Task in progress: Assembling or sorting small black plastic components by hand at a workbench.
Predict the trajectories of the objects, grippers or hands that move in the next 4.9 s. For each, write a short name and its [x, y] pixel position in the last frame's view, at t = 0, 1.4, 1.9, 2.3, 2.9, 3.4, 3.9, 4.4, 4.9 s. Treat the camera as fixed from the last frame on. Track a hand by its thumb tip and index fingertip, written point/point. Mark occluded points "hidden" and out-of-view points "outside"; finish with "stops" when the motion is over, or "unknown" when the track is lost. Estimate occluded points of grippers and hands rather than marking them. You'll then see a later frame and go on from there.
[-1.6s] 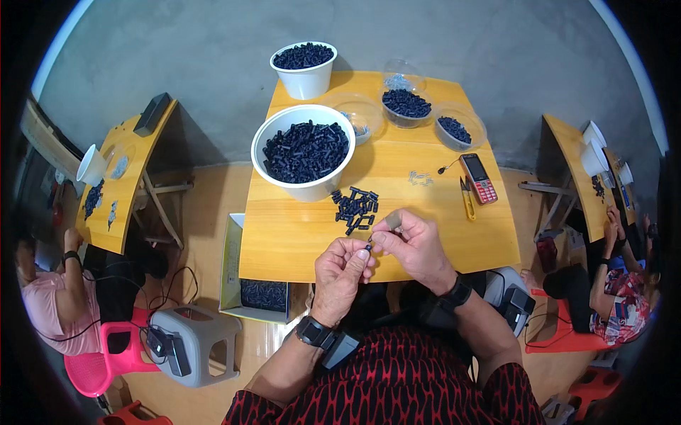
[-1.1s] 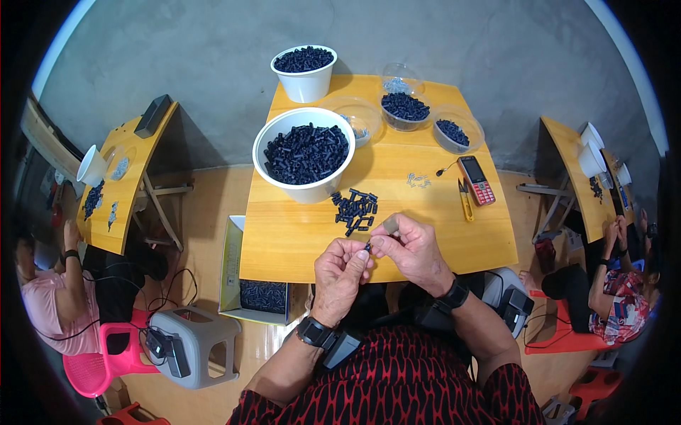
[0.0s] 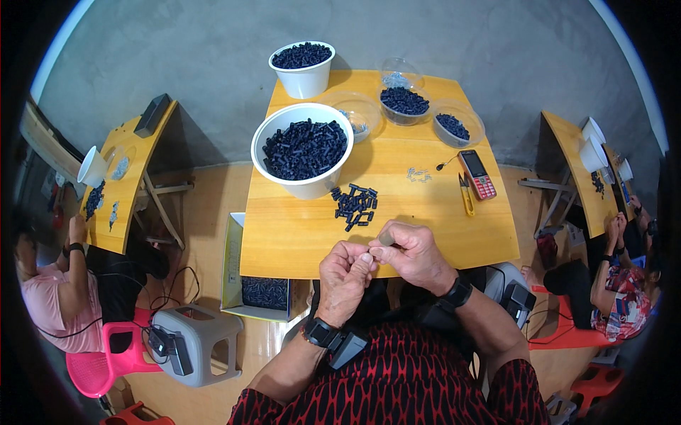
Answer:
small black plastic tube: [368, 251] hidden [213, 243] hidden hidden hidden hidden hidden hidden
small black plastic tube: hidden hidden hidden [370, 228] [369, 245] [363, 243] [363, 242] [369, 246] [371, 245]
left hand: [370, 252]/[366, 253] [373, 258]/[375, 264] [219, 242]/[214, 243] [223, 249]/[212, 242] [373, 250]/[369, 247] [366, 247]/[365, 244] [367, 247]/[360, 241] [371, 251]/[366, 245] [372, 251]/[368, 246]
right hand: [376, 249]/[389, 251] [377, 272]/[382, 261] [369, 228]/[373, 224] [376, 231]/[377, 227] [383, 250]/[380, 248] [417, 183]/[417, 182] [397, 221]/[402, 219] [380, 241]/[378, 237] [379, 242]/[378, 240]

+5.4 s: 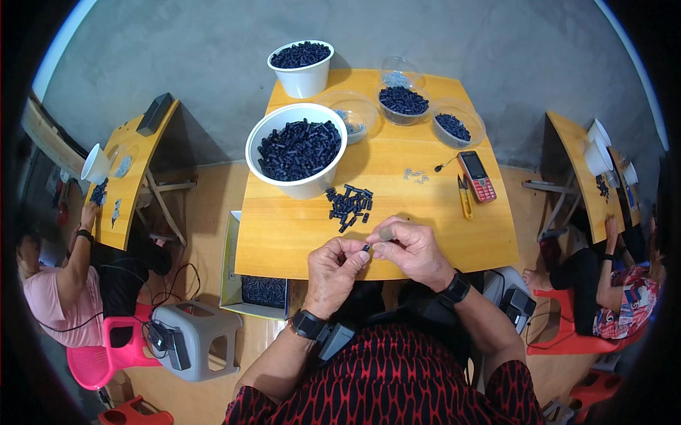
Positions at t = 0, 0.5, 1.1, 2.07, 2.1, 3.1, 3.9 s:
small black plastic tube: [366, 248] [359, 246] [351, 239] [357, 243] stops
left hand: [366, 255]/[363, 250] [362, 251]/[357, 251] [355, 243]/[349, 240] [357, 248]/[354, 244] stops
right hand: [377, 249]/[375, 247] [374, 249]/[371, 246] [367, 215]/[372, 215] [373, 239]/[369, 231] [373, 240]/[369, 231] [369, 238]/[365, 235] [368, 255]/[368, 239]

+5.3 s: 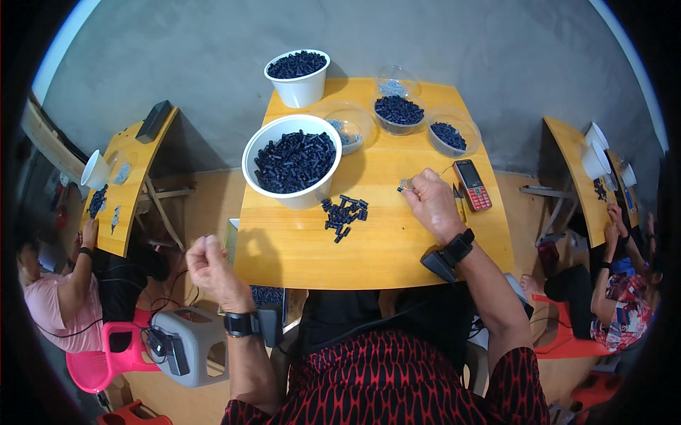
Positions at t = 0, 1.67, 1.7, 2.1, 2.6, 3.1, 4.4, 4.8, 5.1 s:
small black plastic tube: [400, 189] hidden hidden hidden [357, 253] [353, 252] [358, 255] [358, 260] [332, 246]
left hand: [212, 237]/[212, 240] [275, 251]/[267, 239] [293, 251]/[288, 239] [358, 256]/[362, 254] [353, 256]/[352, 256] [354, 256]/[352, 254] [360, 259]/[354, 254] [361, 261]/[356, 259] [344, 251]/[337, 248]
right hand: [409, 191]/[415, 190] [384, 210]/[384, 207] [385, 214]/[384, 210] [374, 260]/[376, 259] [422, 196]/[426, 194] [419, 211]/[422, 206] [369, 254]/[369, 258] [368, 265]/[368, 262] [378, 220]/[375, 218]

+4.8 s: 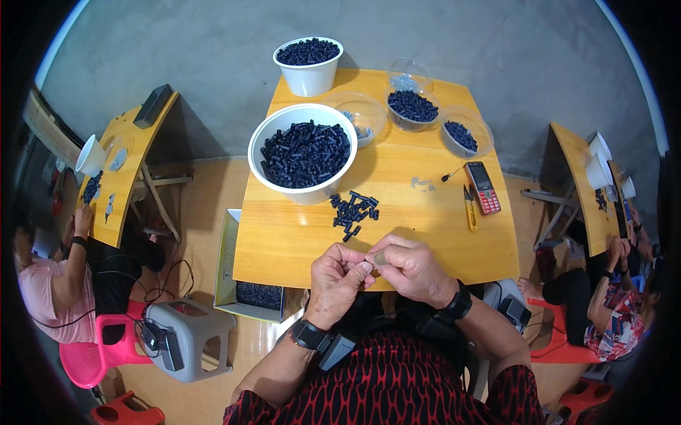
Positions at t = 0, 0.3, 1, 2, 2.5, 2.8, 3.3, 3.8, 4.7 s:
small black plastic tube: [368, 261] [343, 245] [317, 234] [365, 250] [372, 255] stops
small black plastic cap: hidden hidden hidden [387, 239] [375, 247] [374, 250] hidden hidden hidden
left hand: [370, 261]/[364, 259] [352, 251]/[345, 247] [324, 238]/[316, 233] [367, 255]/[361, 247] [372, 261]/[368, 256] [374, 261]/[370, 256] [374, 265]/[370, 260] [375, 266]/[372, 261] [371, 264]/[373, 267]
right hand: [378, 266]/[378, 263] [388, 219]/[385, 217] [374, 224]/[370, 219] [391, 245]/[387, 235] [379, 251]/[375, 242] [379, 252]/[376, 247] [380, 258]/[386, 261] [382, 264]/[379, 254] [376, 274]/[381, 265]

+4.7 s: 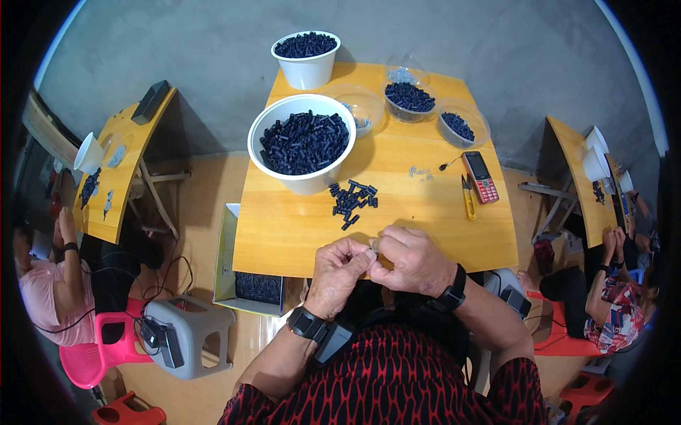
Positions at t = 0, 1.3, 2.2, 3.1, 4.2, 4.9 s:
small black plastic tube: hidden [346, 227] [369, 238] hidden hidden hidden
left hand: [371, 253]/[373, 256] [231, 259]/[237, 267] [349, 244]/[346, 236] [392, 264]/[393, 258] [371, 251]/[372, 245] [372, 251]/[370, 246]
right hand: [376, 262]/[381, 253] [360, 229]/[356, 226] [375, 242]/[376, 238] [426, 182]/[430, 185] [403, 215]/[407, 213] [405, 187]/[406, 182]

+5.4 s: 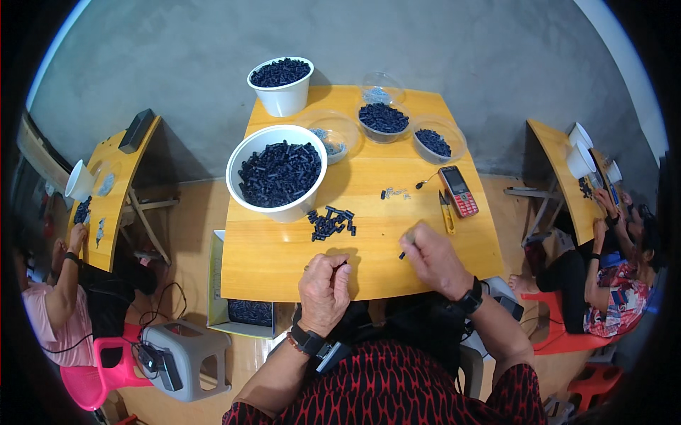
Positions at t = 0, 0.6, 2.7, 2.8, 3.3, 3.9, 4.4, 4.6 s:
small black plastic tube: [345, 262] [342, 261] [348, 266] [345, 264] [344, 265] [304, 251] stops
left hand: [346, 266]/[343, 262] [341, 265]/[341, 258] [348, 271]/[345, 267] [347, 269]/[343, 266] [345, 268]/[343, 265] [308, 254]/[303, 252] unknown
right hand: [408, 245]/[412, 244] [388, 222]/[390, 223] [355, 263]/[353, 260] [354, 263]/[351, 259] [353, 267]/[352, 262] [340, 227]/[334, 223] [341, 227]/[336, 223] [341, 225]/[341, 220]

